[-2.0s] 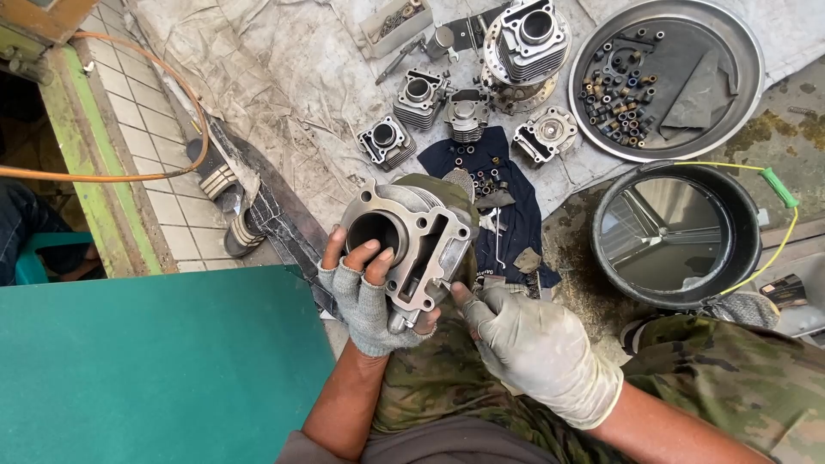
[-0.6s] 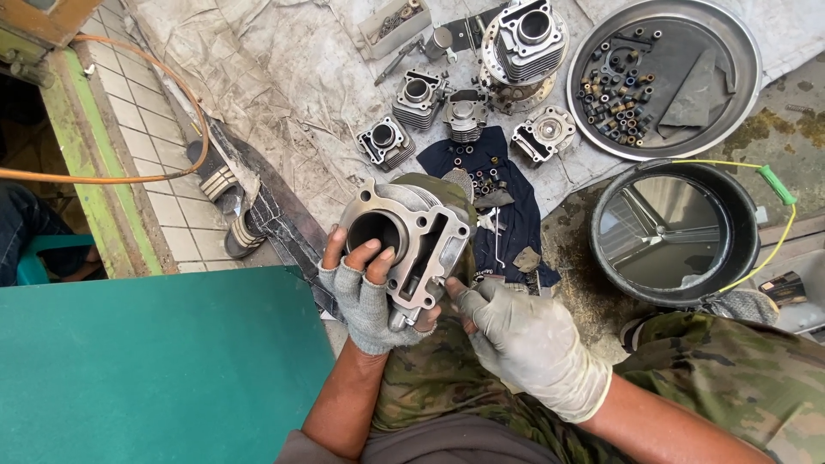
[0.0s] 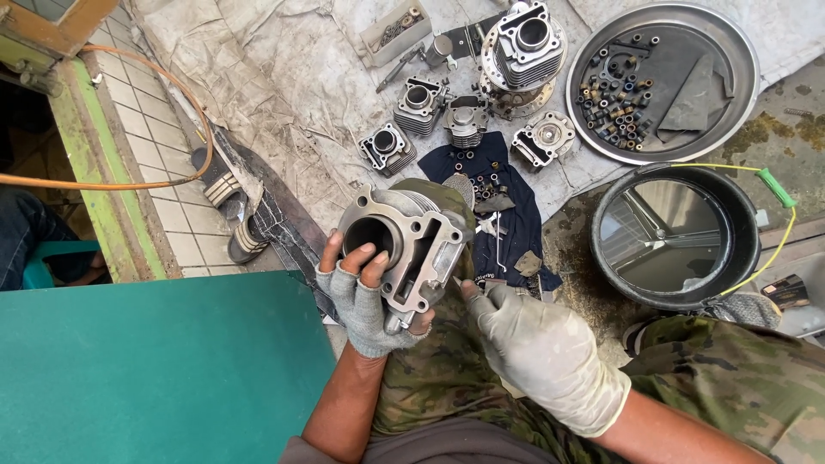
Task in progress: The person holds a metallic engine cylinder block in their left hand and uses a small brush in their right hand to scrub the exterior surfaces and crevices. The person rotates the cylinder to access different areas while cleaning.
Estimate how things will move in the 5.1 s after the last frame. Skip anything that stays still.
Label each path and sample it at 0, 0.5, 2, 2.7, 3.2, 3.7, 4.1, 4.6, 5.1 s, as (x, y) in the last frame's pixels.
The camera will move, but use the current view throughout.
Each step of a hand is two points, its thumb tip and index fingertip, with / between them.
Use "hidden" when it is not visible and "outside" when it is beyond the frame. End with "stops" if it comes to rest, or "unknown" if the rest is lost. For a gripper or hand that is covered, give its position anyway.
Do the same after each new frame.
small pink-handled scissors: (464, 286) (441, 297) (461, 298) stops
left hand: (429, 315)/(384, 258) (423, 318)/(383, 262) (443, 323)/(393, 272) stops
right hand: (487, 317)/(466, 278) (454, 319)/(447, 292) (502, 330)/(470, 297) (500, 330)/(465, 299) (498, 334)/(465, 300) (501, 321)/(465, 294) (503, 331)/(465, 297) (489, 337)/(459, 305) (484, 318)/(460, 298)

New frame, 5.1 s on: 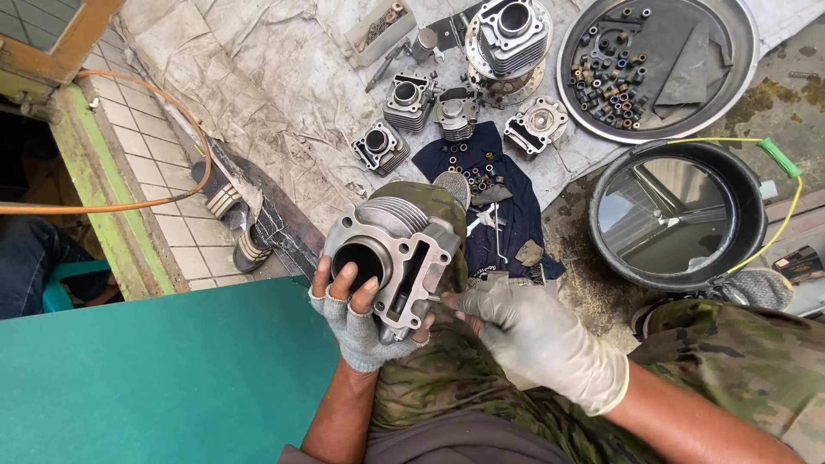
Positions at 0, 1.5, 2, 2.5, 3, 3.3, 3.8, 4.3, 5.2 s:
finned metal engine cylinder block: (389, 264) (394, 262) (396, 262) (395, 261) (399, 260) (397, 260) (393, 261) (390, 259) (378, 252)
left hand: (427, 320)/(375, 281) (430, 317)/(378, 281) (435, 315)/(383, 283) (435, 317)/(383, 281) (439, 321)/(388, 280) (437, 311)/(389, 280) (433, 315)/(381, 281) (428, 311)/(376, 272) (414, 300)/(361, 256)
right hand: (471, 317)/(445, 298) (481, 322)/(447, 293) (482, 332)/(450, 295) (477, 330)/(448, 295) (482, 335)/(454, 295) (479, 335)/(449, 300) (486, 326)/(450, 294) (486, 320)/(443, 289) (462, 326)/(423, 299)

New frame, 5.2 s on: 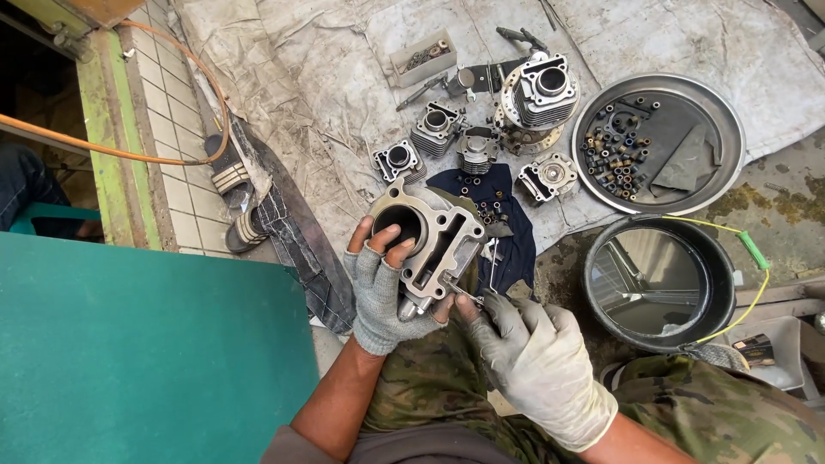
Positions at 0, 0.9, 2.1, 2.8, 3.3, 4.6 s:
finned metal engine cylinder block: (425, 245) (425, 247) (421, 246) (419, 243) (422, 243) (410, 256)
small pink-handled scissors: (469, 296) (467, 292) (464, 290) (462, 289) (462, 289) (443, 299)
left hand: (448, 297)/(411, 245) (445, 307)/(413, 247) (442, 301)/(406, 245) (438, 301)/(403, 246) (439, 302)/(405, 246) (429, 317)/(397, 268)
right hand: (487, 329)/(460, 296) (495, 318)/(460, 288) (497, 318)/(457, 285) (490, 326)/(455, 282) (479, 330)/(452, 281) (456, 308)/(485, 308)

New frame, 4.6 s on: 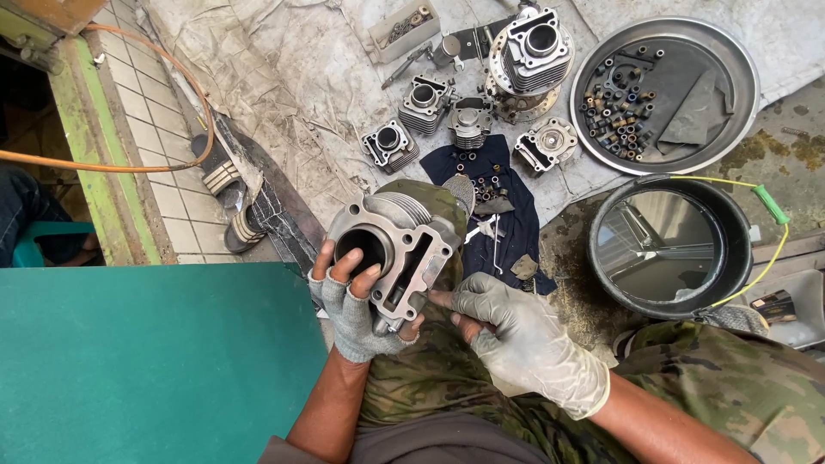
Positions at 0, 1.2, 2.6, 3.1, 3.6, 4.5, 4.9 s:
small pink-handled scissors: (432, 296) (430, 301) (428, 305) (422, 312) (421, 301) (416, 306) (414, 310)
left hand: (416, 318)/(377, 271) (422, 325)/(378, 290) (421, 321)/(375, 285) (417, 323)/(371, 283) stops
right hand: (446, 305)/(477, 303) (452, 321)/(431, 300) (457, 332)/(432, 301) (440, 333)/(422, 309) (449, 321)/(425, 297) (444, 327)/(422, 300) (446, 331)/(421, 305)

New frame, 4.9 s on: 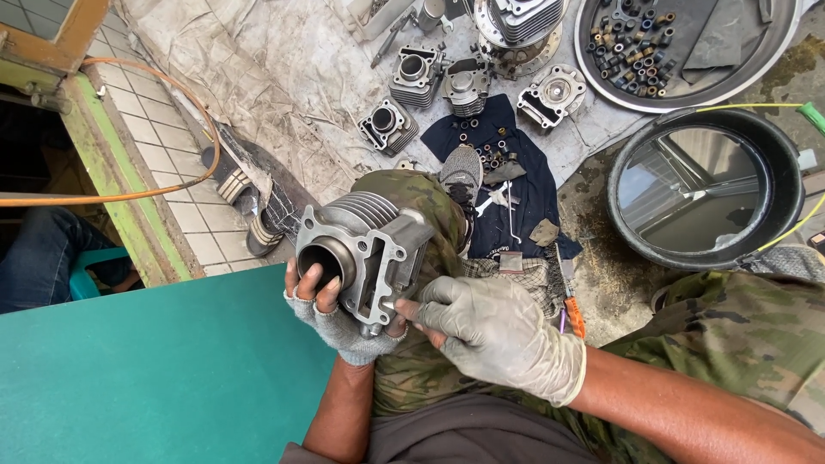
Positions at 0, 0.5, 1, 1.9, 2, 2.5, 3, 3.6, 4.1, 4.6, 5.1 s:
finned metal engine cylinder block: (362, 259) (358, 256) (346, 253) (351, 248) (347, 251) (352, 254) (345, 267) (352, 274) (361, 268) (358, 263) (353, 257)
small pink-handled scissors: (396, 307) (401, 295) (546, 196) (527, 238) stops
small piece of sandpaper: (511, 262) (511, 262) (511, 262) (513, 259) (513, 248) (457, 213) (411, 268) (410, 278) (414, 282) (404, 276) (388, 298)
left hand: (400, 316)/(344, 282) (399, 322)/(329, 278) (395, 297)/(317, 268) (387, 308)/(328, 268) (391, 305)/(314, 270) (398, 305)/(330, 265) (395, 316)/(332, 279) (399, 323)/(337, 285) (403, 321)/(349, 284) (391, 321)/(335, 279) (391, 316)/(335, 278)
right hand: (433, 324)/(397, 303) (440, 313)/(406, 291) (540, 209)/(532, 200) (526, 265)/(513, 264) (513, 260)/(516, 257) (468, 245)/(456, 231) (418, 305)/(389, 295) (427, 290)/(408, 287) (436, 308)/(407, 290) (427, 311)/(403, 288) (405, 320)/(375, 302)

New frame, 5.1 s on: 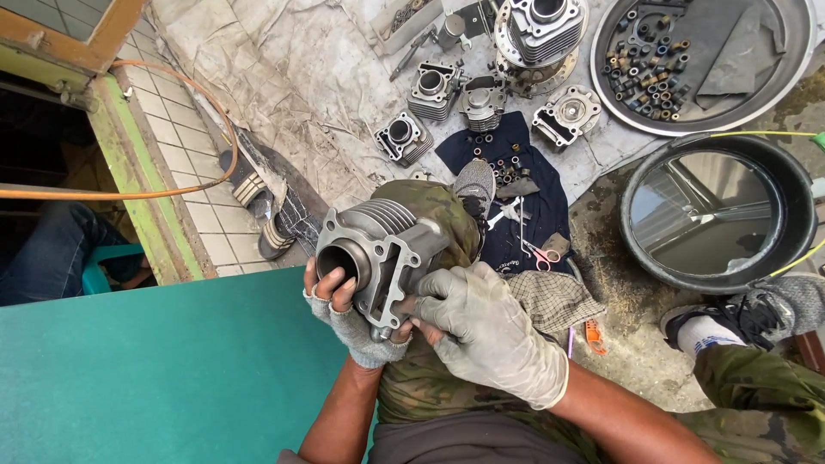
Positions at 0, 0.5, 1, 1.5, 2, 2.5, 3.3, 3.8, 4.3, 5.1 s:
finned metal engine cylinder block: (376, 262) (374, 259) (374, 260) (374, 266) (382, 268) (377, 265) (379, 270) (387, 271) stops
small piece of sandpaper: (406, 304) (395, 305) (398, 299) (398, 301) (404, 307) (394, 306) (411, 302) (438, 286) (449, 274) (452, 280)
left hand: (410, 322)/(358, 281) (403, 324)/(350, 278) (406, 318)/(354, 274) (411, 323)/(348, 277) (418, 324)/(354, 278) (410, 330)/(346, 279) (424, 336)/(359, 286) (436, 325)/(379, 287) (430, 326)/(369, 279) (432, 327)/(382, 281)
right hand: (424, 327)/(396, 308) (419, 319)/(389, 305) (416, 313)/(397, 296) (413, 303)/(402, 299) (412, 308)/(394, 306) (402, 307)/(387, 304) (432, 310)/(416, 306) (453, 310)/(444, 307) (461, 291)/(451, 283) (474, 294)/(452, 264)

